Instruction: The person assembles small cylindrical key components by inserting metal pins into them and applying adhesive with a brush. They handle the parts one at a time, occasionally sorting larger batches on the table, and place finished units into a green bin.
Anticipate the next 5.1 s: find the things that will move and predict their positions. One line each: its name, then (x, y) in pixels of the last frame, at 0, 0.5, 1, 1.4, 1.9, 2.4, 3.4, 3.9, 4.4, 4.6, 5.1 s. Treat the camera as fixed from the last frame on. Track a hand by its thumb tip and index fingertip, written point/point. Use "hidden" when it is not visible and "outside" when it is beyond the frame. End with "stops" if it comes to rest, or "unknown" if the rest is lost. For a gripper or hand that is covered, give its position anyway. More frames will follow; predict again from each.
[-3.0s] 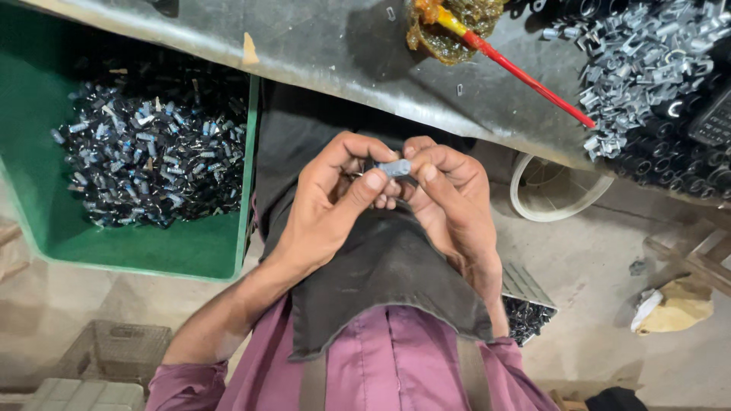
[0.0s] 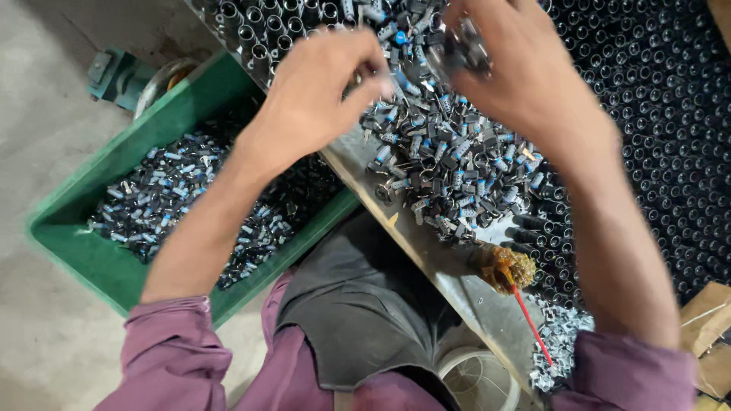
heap of lock cylinders with keys: (451, 148) (449, 129) (446, 108) (440, 112) (433, 112) (431, 106) (426, 113) (410, 96) (413, 86) (413, 84) (469, 75)

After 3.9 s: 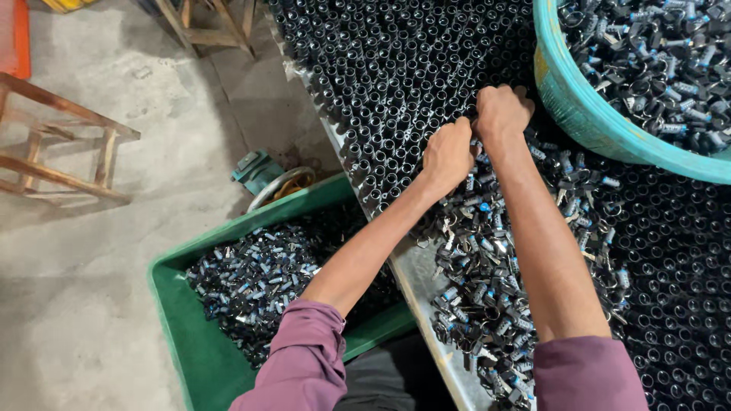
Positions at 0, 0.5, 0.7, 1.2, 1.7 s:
heap of lock cylinders with keys: (485, 268) (490, 264) (490, 264) (543, 287) (543, 287)
left hand: (478, 143)/(465, 131) (478, 139)/(465, 128) (475, 140)/(466, 127) (499, 151)/(492, 135) (503, 320)/(499, 301)
right hand: (481, 113)/(484, 105) (477, 117)/(485, 107) (479, 109)/(484, 98) (517, 236)/(530, 230) outside

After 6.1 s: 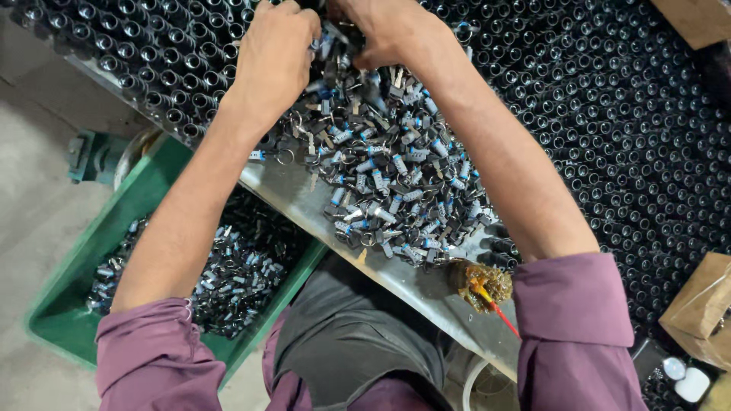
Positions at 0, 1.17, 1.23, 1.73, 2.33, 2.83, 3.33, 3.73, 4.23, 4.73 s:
heap of lock cylinders with keys: (394, 160) (391, 153) (391, 153) (404, 142) (381, 163) (385, 163) (390, 149) (376, 151) (382, 149) (383, 148)
blue-banded lock cylinder with key: (258, 155) (258, 155) (258, 155) (252, 156) (255, 180) hidden hidden hidden hidden hidden
blue-banded lock cylinder with key: hidden (306, 80) (330, 139) hidden hidden hidden hidden hidden hidden hidden
left hand: (306, 51)/(314, 33) (276, 59)/(272, 53) (269, 55)/(266, 45) (270, 167)/(250, 145) (277, 177)/(257, 169) (285, 147)/(255, 144) (293, 138)/(274, 153) (293, 140)/(276, 152) (289, 141)/(272, 146) (283, 142)/(262, 136)
right hand: (361, 69)/(336, 15) (374, 2)/(390, 9) (399, 28)/(411, 14) (271, 107)/(266, 70) (360, 111)/(357, 88) (345, 84)/(333, 75) (315, 54)/(322, 33) (367, 85)/(367, 66) (318, 46)/(307, 32) (305, 95)/(294, 54)

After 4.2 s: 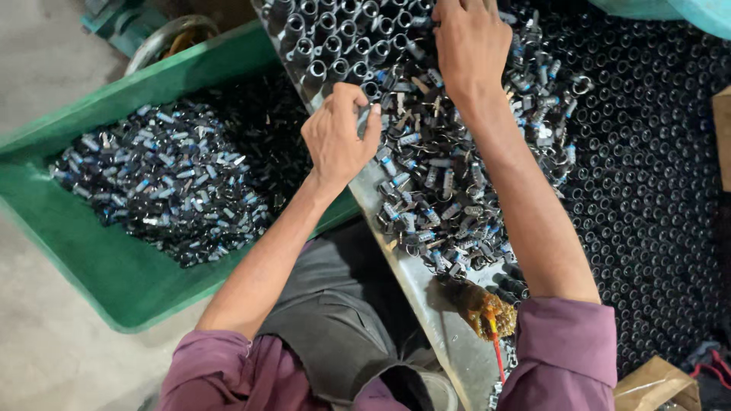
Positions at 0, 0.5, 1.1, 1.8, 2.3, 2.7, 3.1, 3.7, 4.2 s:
heap of lock cylinders with keys: (451, 154) (454, 154) (471, 155) (462, 152) (478, 154) (474, 157) (474, 160) (472, 163) (457, 169)
left hand: (375, 105)/(359, 102) (368, 103)/(354, 87) (364, 99)/(352, 86) (364, 100)/(353, 87) (361, 98)/(353, 80) (361, 99)/(355, 93) (384, 126)/(382, 111) (419, 136)/(412, 106) (446, 104)/(431, 63)
right hand: (443, 28)/(444, 10) (406, 68)/(421, 25) (414, 82)/(418, 66) (417, 53)/(427, 40) (378, 104)/(403, 77) (381, 116)/(405, 89) (422, 114)/(437, 108) (490, 118)/(488, 100) (462, 32)/(482, 5)

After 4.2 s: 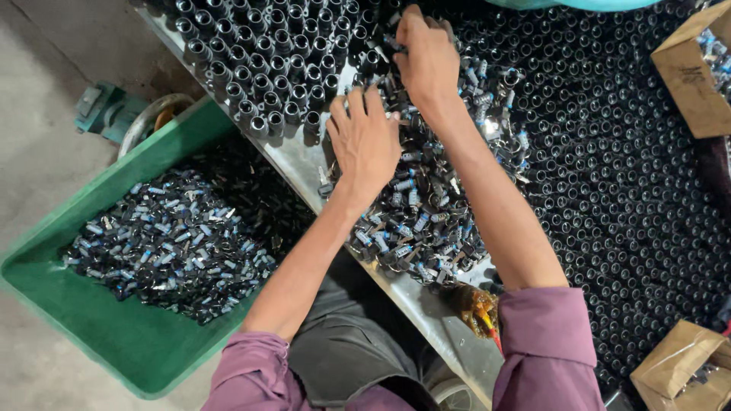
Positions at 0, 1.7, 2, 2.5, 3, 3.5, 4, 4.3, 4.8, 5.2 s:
left hand: (396, 121)/(371, 89) (395, 5)/(396, 1) (391, 10)/(393, 5) (375, 38)/(387, 30) (418, 63)/(422, 48) (414, 65)/(417, 42) (434, 96)/(427, 90) (461, 122)/(461, 110) (443, 60)/(415, 41) (468, 67)/(434, 49)
right hand: (396, 54)/(404, 27) (378, 55)/(388, 45) (381, 61)/(384, 51) (445, 58)/(438, 44) (439, 91)/(449, 75) (444, 36)/(466, 27) (516, 97)/(515, 85) (523, 84)/(523, 55) (517, 106)/(522, 83) (437, 116)/(478, 65)

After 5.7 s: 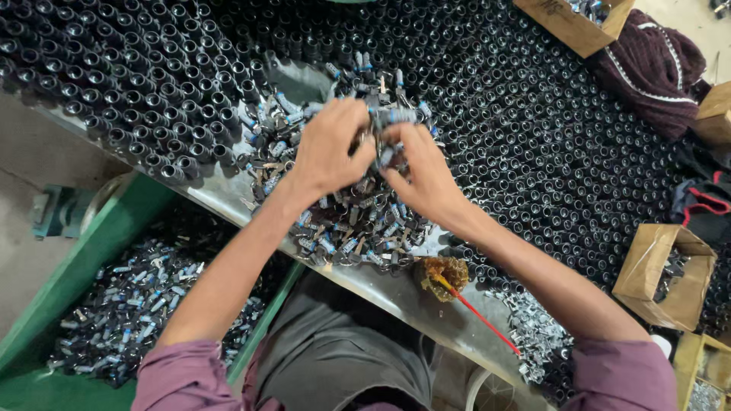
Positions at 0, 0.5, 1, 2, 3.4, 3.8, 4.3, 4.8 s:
heap of lock cylinders with keys: (348, 177) (356, 177) (349, 179) (347, 187) (319, 165) (296, 192) (262, 170) (262, 170)
left hand: (370, 137)/(359, 126) (353, 72)/(355, 65) (352, 69)/(356, 50) (368, 130)/(368, 119) (351, 240)/(308, 189) (350, 223)/(303, 185) (369, 265)/(374, 247) (381, 266)/(385, 257)
right hand: (385, 172)/(384, 139) (410, 115)/(410, 105) (359, 98)/(368, 73) (390, 157)/(392, 134) (481, 409)/(478, 374) (422, 366)/(439, 344) (419, 362)/(423, 354) (408, 400)/(409, 395)

